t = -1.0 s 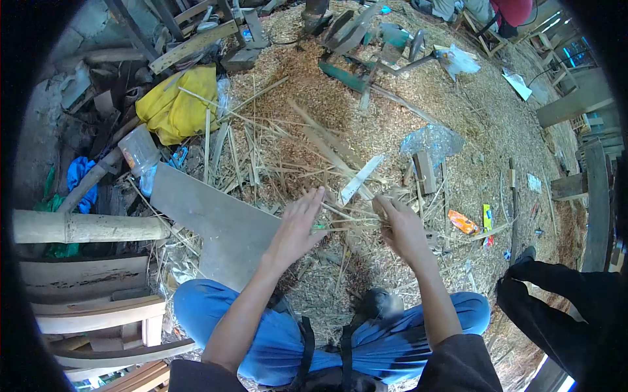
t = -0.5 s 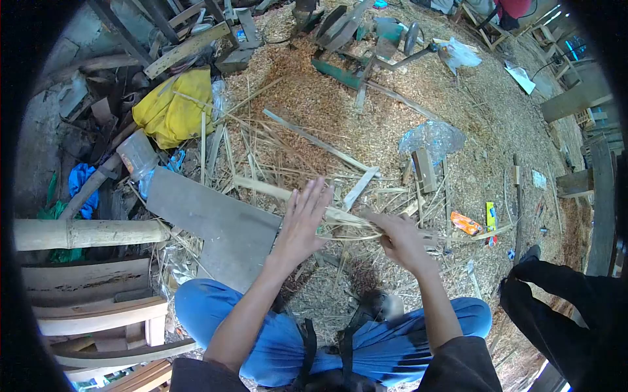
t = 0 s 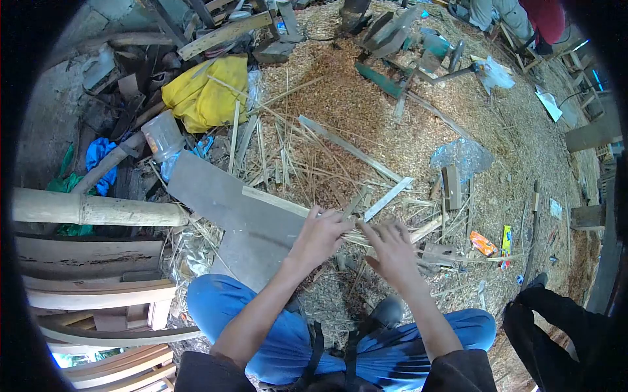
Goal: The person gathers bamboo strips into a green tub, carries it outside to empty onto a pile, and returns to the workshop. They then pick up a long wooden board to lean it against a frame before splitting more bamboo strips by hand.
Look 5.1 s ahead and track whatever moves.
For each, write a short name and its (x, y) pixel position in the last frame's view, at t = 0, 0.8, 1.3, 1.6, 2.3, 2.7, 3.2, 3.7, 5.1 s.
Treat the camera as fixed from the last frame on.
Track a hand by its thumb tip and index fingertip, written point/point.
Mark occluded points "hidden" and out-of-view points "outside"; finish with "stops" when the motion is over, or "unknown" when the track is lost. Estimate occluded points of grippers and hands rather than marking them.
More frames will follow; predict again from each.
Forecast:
bundle of bamboo strips: (353, 235) (341, 221) (334, 160) (342, 170) (332, 205) (356, 236) (382, 238) (383, 243) (334, 225)
left hand: (339, 241)/(352, 226) (289, 207)/(280, 175) (303, 190)/(295, 162) (306, 197)/(300, 169) (316, 206)/(310, 179) (336, 257)/(345, 229) (345, 246)/(351, 218) (346, 252)/(352, 225) (333, 242)/(333, 205)
right hand: (375, 251)/(367, 220) (350, 226)/(346, 215) (337, 176)/(340, 139) (341, 183)/(371, 137) (347, 210)/(344, 198) (371, 244)/(367, 221) (395, 259)/(395, 233) (392, 250)/(390, 240) (357, 238)/(350, 221)

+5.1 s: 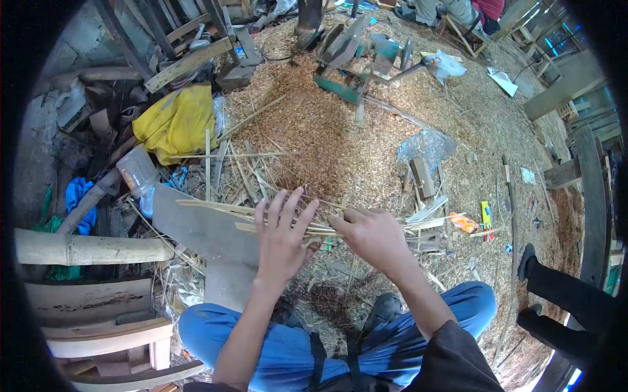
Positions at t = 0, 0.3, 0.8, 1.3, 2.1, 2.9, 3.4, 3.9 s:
bundle of bamboo strips: (319, 225) (319, 227) (354, 230) (385, 222) (400, 215) (454, 207) (463, 211) (366, 237)
left hand: (321, 242)/(315, 205) (320, 246)/(310, 209) (342, 246)/(346, 213) (357, 233)/(372, 202) (353, 236)/(370, 208) (366, 236)/(392, 198) (404, 220)/(436, 191) (335, 237)/(353, 216)
right hand: (343, 233)/(333, 218) (341, 234)/(333, 219) (376, 237)/(372, 225) (406, 224)/(402, 217) (401, 218)/(396, 210) (450, 209)/(443, 199) (486, 205)/(487, 196) (377, 240)/(375, 231)

